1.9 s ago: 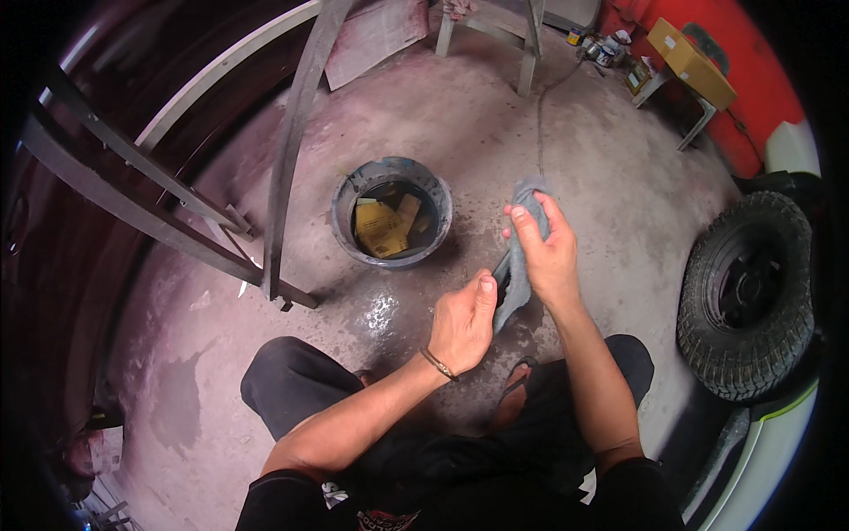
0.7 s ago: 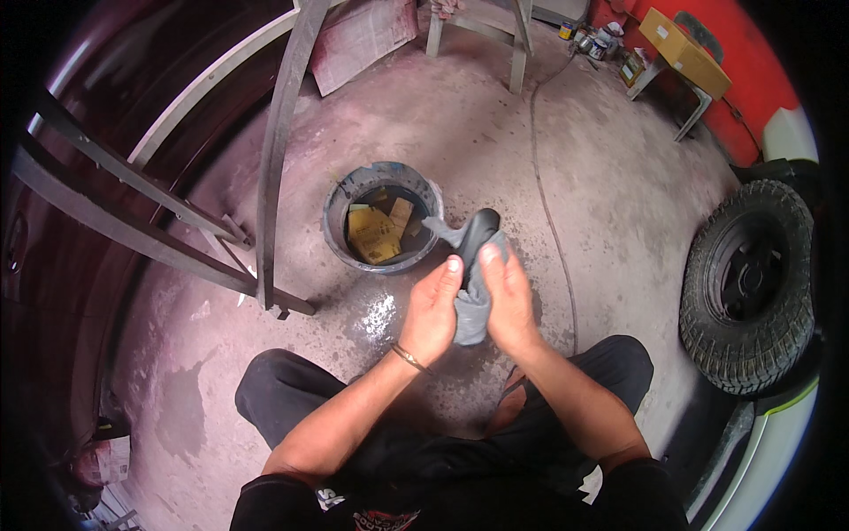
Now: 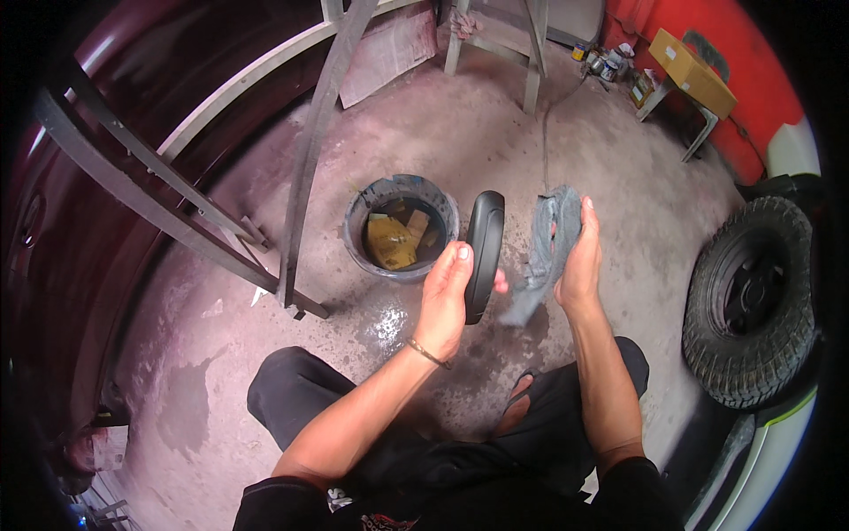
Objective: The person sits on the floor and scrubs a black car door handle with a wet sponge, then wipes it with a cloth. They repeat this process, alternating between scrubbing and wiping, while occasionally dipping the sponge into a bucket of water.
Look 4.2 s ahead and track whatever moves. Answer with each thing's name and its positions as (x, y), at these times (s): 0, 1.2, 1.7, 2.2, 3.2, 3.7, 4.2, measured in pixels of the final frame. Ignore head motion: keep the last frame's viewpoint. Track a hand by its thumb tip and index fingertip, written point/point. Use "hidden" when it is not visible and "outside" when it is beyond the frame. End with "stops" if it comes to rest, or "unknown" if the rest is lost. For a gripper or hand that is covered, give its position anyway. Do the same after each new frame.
black car door handle: (483, 255) (430, 234) (446, 243) (370, 246) hidden hidden hidden
gray wiping cloth: (547, 250) (474, 266) (474, 297) (397, 342) (361, 314) hidden hidden
left hand: (466, 246)/(487, 258) (409, 212)/(434, 203) (428, 236)/(440, 231) (344, 247)/(357, 237) (366, 254)/(380, 261) outside outside
right hand: (584, 200)/(562, 199) (467, 261)/(476, 245) (463, 255)/(479, 231) (400, 305)/(400, 261) unknown

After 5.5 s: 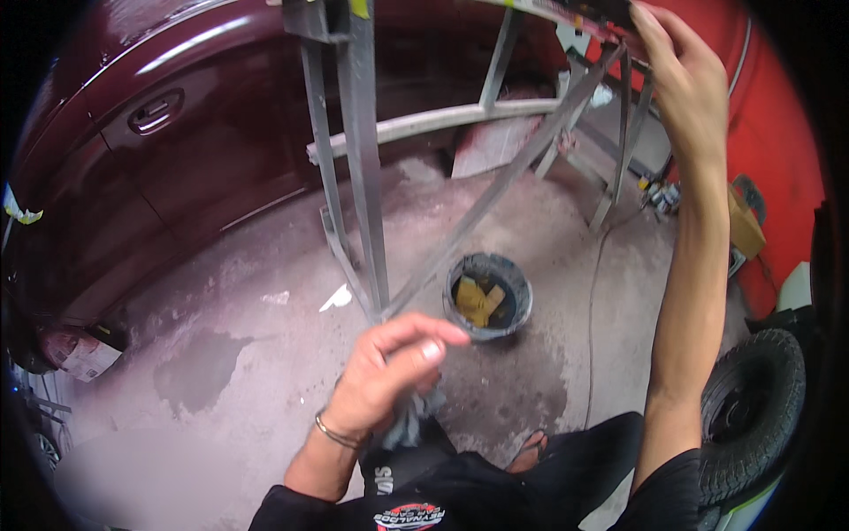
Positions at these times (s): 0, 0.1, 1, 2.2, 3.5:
black car door handle: (613, 12) (599, 84) (566, 302) (491, 263) (479, 266)
gray wiping cloth: (409, 416) (406, 410) (398, 284) (416, 291) (416, 291)
folded green and yellow sandpaper: (472, 300) (472, 300) (472, 300) (488, 314) (540, 271)
left hand: (445, 347)/(464, 344) (435, 342)/(453, 342) (392, 232)/(390, 238) (481, 256)/(491, 247) (498, 278)/(493, 272)
right hand: (640, 11)/(631, 12) (660, 133)/(646, 126) (598, 328)/(588, 326) (505, 316)/(499, 300) (545, 264)/(535, 271)

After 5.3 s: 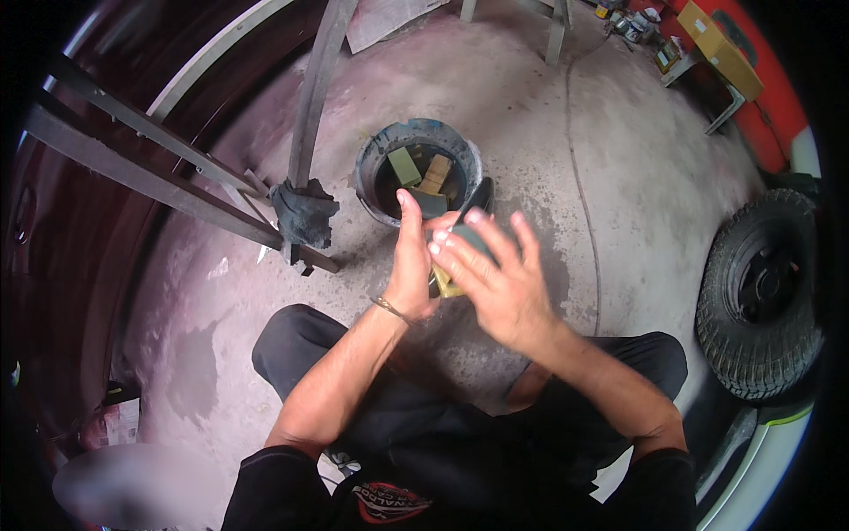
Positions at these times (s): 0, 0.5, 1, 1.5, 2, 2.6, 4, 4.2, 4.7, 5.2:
black car door handle: (467, 219) (469, 256) (484, 240) (478, 220) (500, 229) (508, 218) (466, 216) (473, 217) (455, 214) (385, 185)
folded green and yellow sandpaper: (455, 262) (489, 223) (507, 186) (556, 176) (547, 179) (543, 163) (507, 219) (529, 175) (501, 193) hidden
left hand: (394, 189)/(486, 221) (440, 201)/(495, 236) (445, 202)/(501, 229) (459, 195)/(501, 199) (487, 210)/(509, 214) (475, 191)/(509, 193) (427, 178)/(490, 198) (445, 186)/(491, 208) (431, 180)/(467, 211) (370, 158)/(395, 160)
right hand: (483, 259)/(452, 227) (506, 244)/(483, 202) (516, 228)/(498, 177) (561, 170)/(550, 142) (519, 162)/(528, 169) (513, 159)/(524, 172) (484, 200)/(513, 217) (495, 183)/(526, 198) (478, 181)/(503, 190) (428, 206)/(426, 190)

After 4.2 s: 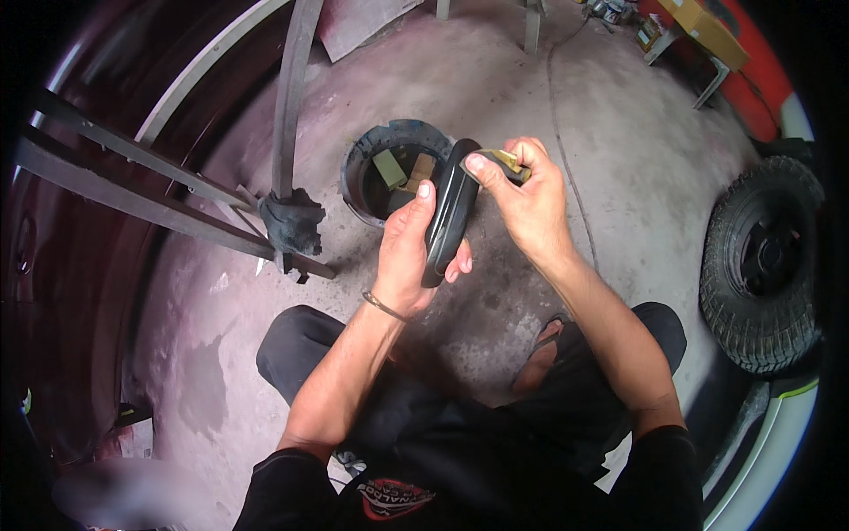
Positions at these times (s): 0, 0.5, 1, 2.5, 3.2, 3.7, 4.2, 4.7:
black car door handle: (451, 211) (433, 210) (364, 188) (444, 182) (436, 181) (440, 181) (453, 182) (445, 181)
folded green and yellow sandpaper: (503, 165) (479, 185) hidden (457, 169) (456, 158) (462, 145) (481, 142) (437, 232)
left hand: (419, 184)/(468, 201) (406, 179)/(445, 206) (347, 164)/(372, 163) (408, 160)/(454, 173) (394, 167)/(438, 177) (409, 171)/(443, 187) (420, 172)/(460, 187) (387, 169)/(450, 182)
right hand: (469, 176)/(504, 188) (455, 176)/(481, 183) (417, 206)/(415, 191) (485, 186)/(452, 145) (482, 187)/(447, 148) (486, 181)/(452, 139) (511, 164)/(482, 116) (469, 223)/(438, 189)

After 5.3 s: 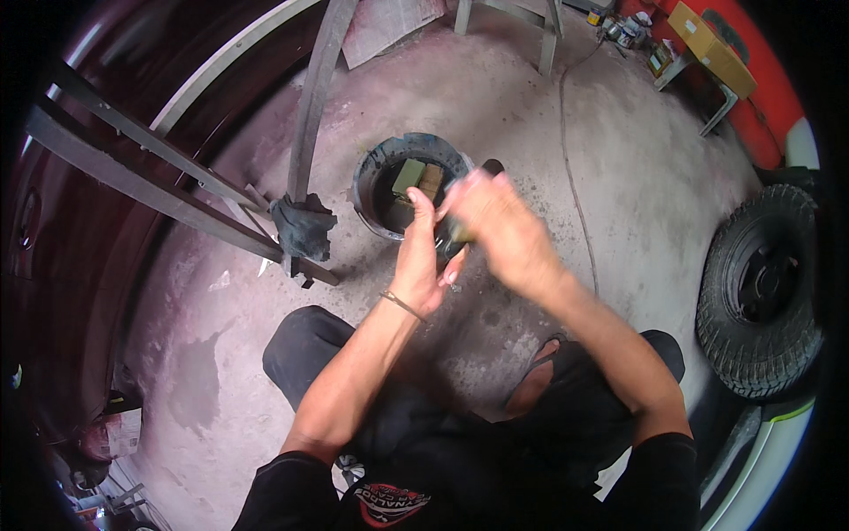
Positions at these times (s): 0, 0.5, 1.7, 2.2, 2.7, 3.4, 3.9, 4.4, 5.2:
black car door handle: (459, 222) (478, 217) (445, 178) (474, 194) (468, 203) (504, 211) (512, 199) (486, 208) (470, 229)
folded green and yellow sandpaper: (463, 228) (456, 245) (483, 227) (462, 231) (474, 205) (545, 184) (528, 148) (499, 161) (556, 152)
left hand: (411, 189)/(472, 216) (422, 192)/(474, 222) (440, 182)/(461, 173) (404, 180)/(475, 189) (437, 195)/(481, 219) (503, 217)/(512, 200) (510, 224)/(509, 200) (493, 222)/(488, 187) (463, 213)/(492, 215)
right hand: (486, 226)/(465, 188) (484, 245)/(461, 212) (460, 242)/(476, 219) (478, 243)/(465, 203) (496, 219)/(483, 172) (530, 172)/(534, 157) (505, 143)/(506, 150) (491, 141)/(481, 165) (552, 131)/(548, 135)

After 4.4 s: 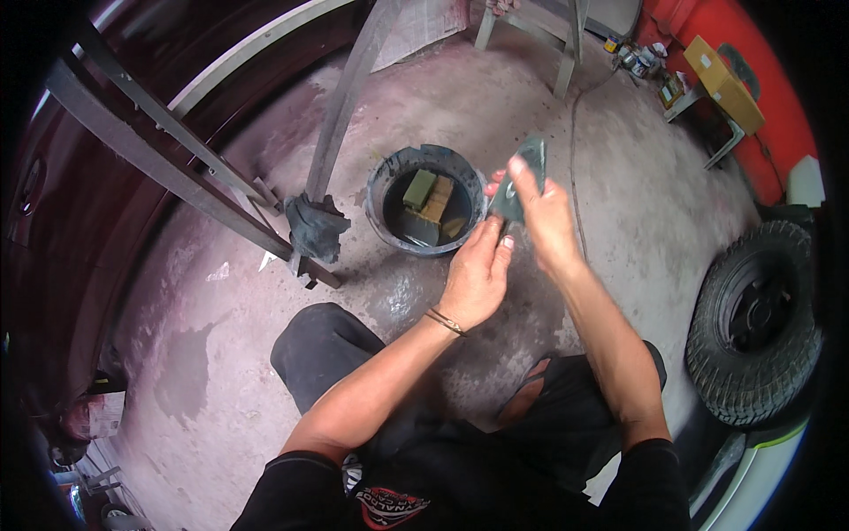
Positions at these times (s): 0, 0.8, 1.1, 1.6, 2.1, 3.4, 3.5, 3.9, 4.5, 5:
black car door handle: (501, 226) (485, 245) (467, 257) (448, 244) (473, 225) (523, 180) (530, 180) (516, 180) (464, 242) (457, 252)
folded green and yellow sandpaper: (519, 182) (572, 177) (489, 249) (479, 249) (532, 174) (460, 195) (494, 207) (577, 242) (498, 242) (483, 243)
left hand: (507, 240)/(505, 206) (481, 230)/(507, 233) (431, 197)/(485, 226) (408, 196)/(473, 228) (438, 198)/(483, 222) (528, 164)/(551, 169) (519, 164)/(544, 168) (502, 163)/(525, 167) (439, 206)/(480, 217) (420, 223)/(466, 233)
right hand: (514, 161)/(500, 183) (571, 157)/(566, 161) (509, 242)/(486, 220) (505, 252)/(473, 225) (526, 185)/(523, 165) (504, 192)/(499, 193) (526, 204)/(512, 206) (589, 231)/(566, 226) (524, 265)/(498, 226) (497, 270)/(471, 224)

